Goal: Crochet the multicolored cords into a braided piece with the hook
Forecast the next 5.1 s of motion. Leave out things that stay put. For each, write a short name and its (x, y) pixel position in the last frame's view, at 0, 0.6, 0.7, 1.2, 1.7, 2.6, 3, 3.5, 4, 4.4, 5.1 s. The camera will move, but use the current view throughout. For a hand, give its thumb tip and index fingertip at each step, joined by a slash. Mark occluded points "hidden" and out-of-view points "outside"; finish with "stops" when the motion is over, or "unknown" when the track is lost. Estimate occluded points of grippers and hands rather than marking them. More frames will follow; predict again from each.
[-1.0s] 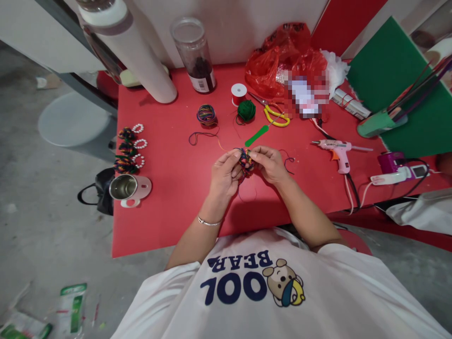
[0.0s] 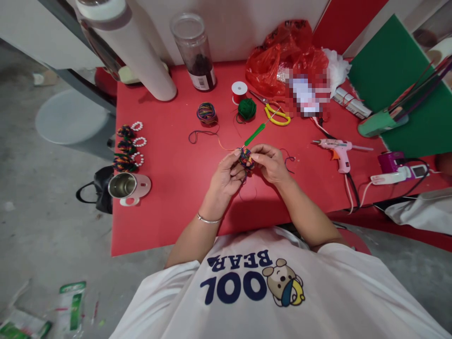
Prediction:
green-handled crochet hook: (254, 135) (255, 136) (255, 136) (258, 144) (252, 148) (249, 152) (250, 151) (248, 152) stops
multicolored crocheted cord piece: (246, 159) (246, 162) (246, 162) (250, 167) (251, 167) (252, 172) stops
left hand: (243, 149)/(238, 156) (242, 149)/(238, 156) (243, 150)/(238, 156) (244, 153)/(243, 154) (245, 154)/(247, 156) (250, 161)/(245, 164) (249, 161)/(246, 164) (249, 157)/(241, 167) (249, 160)/(245, 164) stops
right hand: (251, 155)/(251, 154) (247, 157)/(250, 158) (248, 157)/(250, 158) (251, 156)/(249, 157) (251, 155)/(249, 156) (251, 163)/(252, 163) stops

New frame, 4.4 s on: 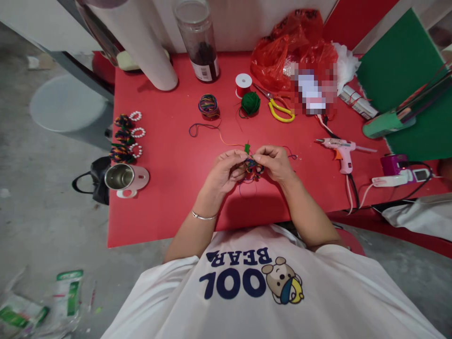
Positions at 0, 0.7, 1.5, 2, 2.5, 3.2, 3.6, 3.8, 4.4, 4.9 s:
green-handled crochet hook: (247, 149) (247, 148) (259, 145) (277, 138) (288, 136) (280, 139) (264, 148) (262, 152) (266, 145) (292, 139)
left hand: (249, 155)/(246, 160) (250, 155)/(245, 160) (252, 155)/(249, 161) (259, 163)/(252, 153) (257, 157)/(249, 152) (251, 154)/(248, 151) (249, 152)/(246, 151) (250, 151)/(245, 151) (253, 153)/(247, 144) (254, 150)/(250, 150)
right hand: (252, 156)/(255, 161) (252, 156)/(254, 161) (253, 147)/(250, 150) (266, 139)/(265, 139) (277, 133)/(275, 137) (270, 138)/(269, 142) (248, 155)/(249, 150) (248, 155)/(249, 153) (255, 148)/(257, 151) (289, 134)/(270, 140)

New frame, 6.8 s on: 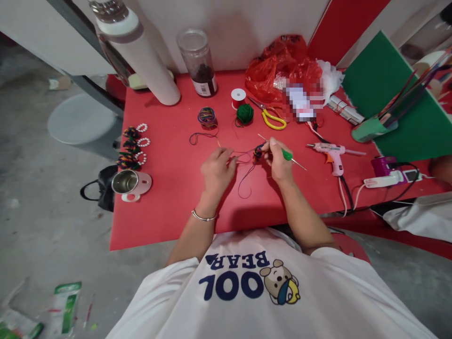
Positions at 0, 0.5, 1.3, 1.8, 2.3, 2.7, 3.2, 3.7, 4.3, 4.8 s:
green-handled crochet hook: (283, 153) (287, 153) (345, 178) (349, 183) (329, 182) (321, 184) (297, 185) (298, 182) (305, 172) (287, 182)
multicolored crocheted cord piece: (257, 155) (263, 161) (298, 181) (300, 188) (286, 188) (285, 183) (271, 177) (264, 181) (255, 189) (254, 178)
left hand: (237, 158)/(237, 152) (211, 153)/(208, 127) (240, 162)/(238, 144) (262, 159)/(263, 124) (287, 179)/(282, 147) (280, 167)/(282, 158) (279, 167)/(270, 132) (271, 170)/(267, 135) (263, 181)/(266, 153) (265, 170)/(258, 146)
right hand: (271, 137)/(261, 152) (275, 138)/(267, 152) (325, 151)/(306, 169) (324, 157)/(309, 175) (307, 161)/(293, 176) (306, 162)/(288, 176) (286, 170)/(274, 175) (286, 169)/(270, 168) (282, 170)/(277, 181) (270, 173)/(263, 173)

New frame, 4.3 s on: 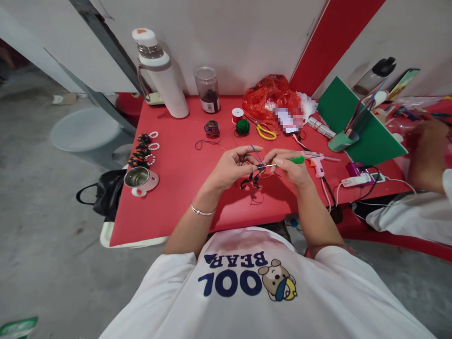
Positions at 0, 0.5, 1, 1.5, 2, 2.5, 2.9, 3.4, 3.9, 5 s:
green-handled crochet hook: (291, 162) (279, 172) (281, 173) (288, 171) (281, 178) (272, 179) (281, 171) (279, 182) (295, 171) (297, 173)
left hand: (260, 170)/(262, 150) (261, 163)/(255, 147) (258, 167)/(257, 156) (264, 167)/(263, 158) (264, 163)/(260, 149) (266, 161)/(260, 146) (263, 169)/(261, 153) (267, 165)/(263, 151) (263, 174)/(264, 160) (255, 176)/(267, 166)
right hand: (274, 160)/(270, 172) (265, 165)/(260, 167) (265, 171)/(261, 169) (274, 165)/(266, 172) (267, 168)/(263, 167) (262, 169)/(261, 164) (267, 172)/(265, 163) (261, 173)/(262, 164) (274, 173)/(270, 170) (280, 176)/(275, 172)

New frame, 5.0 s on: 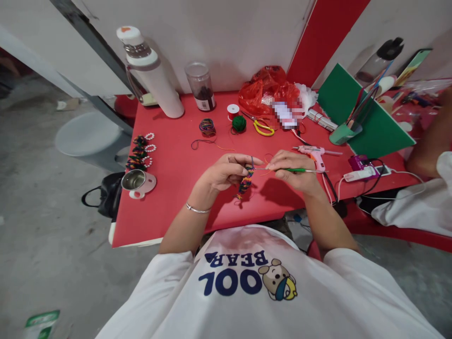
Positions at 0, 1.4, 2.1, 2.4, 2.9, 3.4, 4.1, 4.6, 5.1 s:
green-handled crochet hook: (292, 170) (282, 161) (287, 158) (287, 159) (282, 167) (278, 174) (267, 175) (283, 168) (288, 175)
multicolored crocheted cord piece: (246, 182) (250, 173) (250, 173) (251, 174) (252, 165) (246, 174) (250, 167) (248, 172) (248, 175)
left hand: (249, 175)/(261, 165) (256, 169)/(257, 153) (257, 168)/(257, 155) (257, 168)/(258, 156) (254, 164)/(253, 152) (253, 166)/(252, 156) (258, 160)/(253, 143) (253, 168)/(255, 153) (250, 171)/(256, 159)
right hand: (274, 175)/(269, 171) (276, 158)/(265, 159) (280, 156)/(269, 159) (280, 156)/(270, 160) (263, 167)/(258, 165) (259, 176)/(254, 170) (254, 170)/(251, 160) (269, 171)/(260, 166) (272, 178)/(263, 173)

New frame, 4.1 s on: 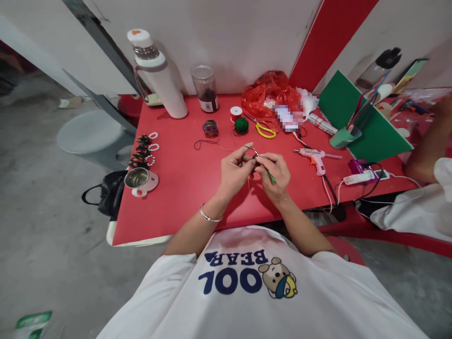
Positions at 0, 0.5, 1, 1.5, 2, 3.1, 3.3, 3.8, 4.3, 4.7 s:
green-handled crochet hook: (270, 175) (286, 168) (291, 176) (289, 178) (278, 179) (271, 185) (273, 175) (278, 178) (289, 176) (274, 179)
multicolored crocheted cord piece: (253, 168) (252, 172) (251, 175) (255, 172) (255, 172) (251, 178) (253, 170) (246, 174) (248, 175) (256, 171)
left hand: (261, 161)/(256, 144) (256, 168)/(258, 154) (254, 171)/(260, 160) (263, 165)/(259, 153) (261, 165)/(256, 151) (259, 162)/(256, 150) (259, 161)/(254, 145) (255, 165)/(253, 154) (255, 169)/(255, 159) (263, 163)/(258, 149)
right hand: (257, 170)/(254, 161) (272, 171)/(263, 166) (275, 178)/(266, 173) (273, 177)/(265, 171) (264, 176)/(257, 170) (253, 176)/(252, 168) (258, 169)/(254, 162) (258, 179)/(254, 169) (270, 176)/(264, 174) (259, 172)/(256, 164)

